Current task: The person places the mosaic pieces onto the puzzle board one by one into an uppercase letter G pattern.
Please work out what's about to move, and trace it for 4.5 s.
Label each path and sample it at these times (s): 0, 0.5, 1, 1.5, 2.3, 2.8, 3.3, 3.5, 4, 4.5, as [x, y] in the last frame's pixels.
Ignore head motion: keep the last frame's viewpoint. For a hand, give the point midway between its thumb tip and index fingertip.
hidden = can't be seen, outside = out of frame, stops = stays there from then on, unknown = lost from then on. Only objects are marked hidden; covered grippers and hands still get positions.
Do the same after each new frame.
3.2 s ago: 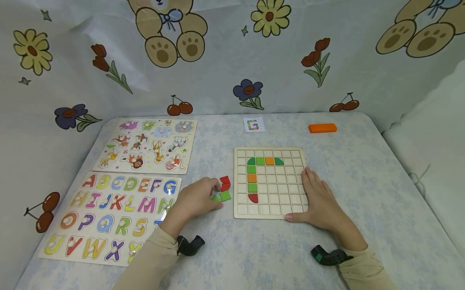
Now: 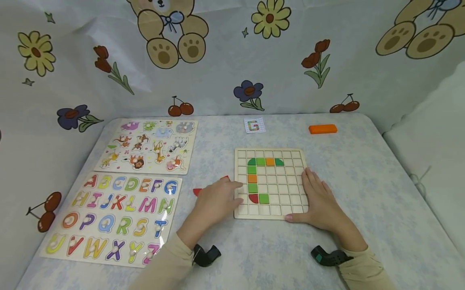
orange square tile: [206, 196] [205, 196] [206, 194] [229, 186] [275, 197] stops
left hand: [245, 195] [210, 198] [211, 198] [233, 190] [279, 200] [280, 200] [279, 201] [278, 201] [227, 188] [221, 190]

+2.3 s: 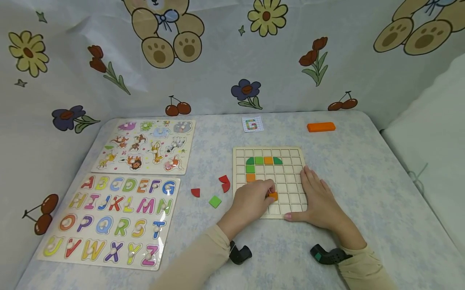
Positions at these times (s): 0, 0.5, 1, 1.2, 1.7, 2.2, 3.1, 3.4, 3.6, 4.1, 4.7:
red quarter-circle tile: [226, 187] [226, 187] [226, 187] [226, 187] [226, 187] [226, 187] [227, 186] [234, 184] [254, 188] [286, 193] [286, 195]
left hand: [278, 199] [279, 199] [278, 200] [276, 200] [226, 188] [219, 190] [231, 190] [237, 189] [257, 192] [288, 197] [288, 199]

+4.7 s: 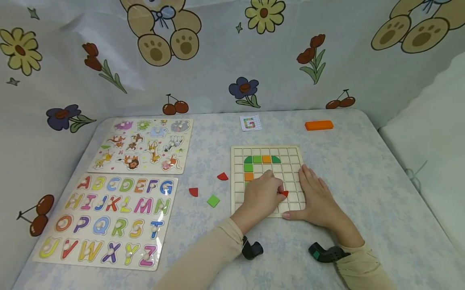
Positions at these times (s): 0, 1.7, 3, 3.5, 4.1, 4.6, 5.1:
green square tile: [213, 201] [213, 201] [213, 201] [213, 200] [215, 197] [244, 187] [278, 184]
left hand: [286, 198] [286, 200] [268, 195] [215, 202] [219, 198] [251, 190] [283, 186]

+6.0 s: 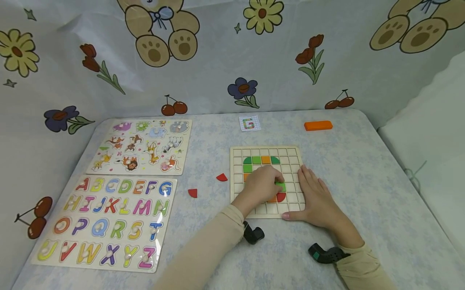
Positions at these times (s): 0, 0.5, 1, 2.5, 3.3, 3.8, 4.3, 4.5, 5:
red quarter-circle tile: [222, 177] [222, 177] [222, 177] [220, 181] [217, 184] [219, 185] [238, 176] [258, 177] [276, 174]
left hand: [287, 186] [287, 188] [260, 178] [224, 182] [221, 188] [222, 189] [243, 179] [262, 178] [281, 176]

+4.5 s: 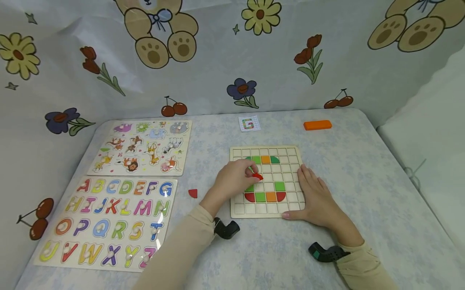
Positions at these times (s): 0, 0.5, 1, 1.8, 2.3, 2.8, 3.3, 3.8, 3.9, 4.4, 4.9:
red quarter-circle tile: [257, 176] [276, 173] stops
red quarter-circle tile: [193, 193] [193, 193] [193, 193] [193, 193] [193, 192] [193, 191] [199, 188] [221, 177] [229, 176] [253, 169] [266, 172]
left hand: [261, 178] [280, 176] [284, 178] [277, 174] [225, 179] [195, 198] [200, 191] [221, 182] [229, 180] [253, 172] [264, 170]

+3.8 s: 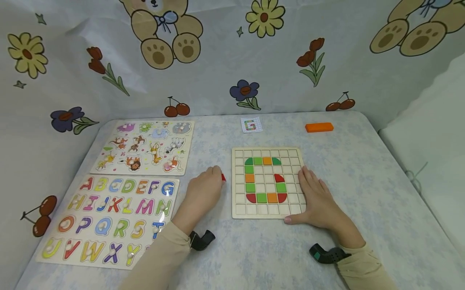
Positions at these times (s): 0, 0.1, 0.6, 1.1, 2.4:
red quarter-circle tile: [223, 177] [231, 176] [256, 170] [268, 172] [268, 174]
left hand: [223, 182] [231, 181] [255, 173] [266, 170] [273, 171]

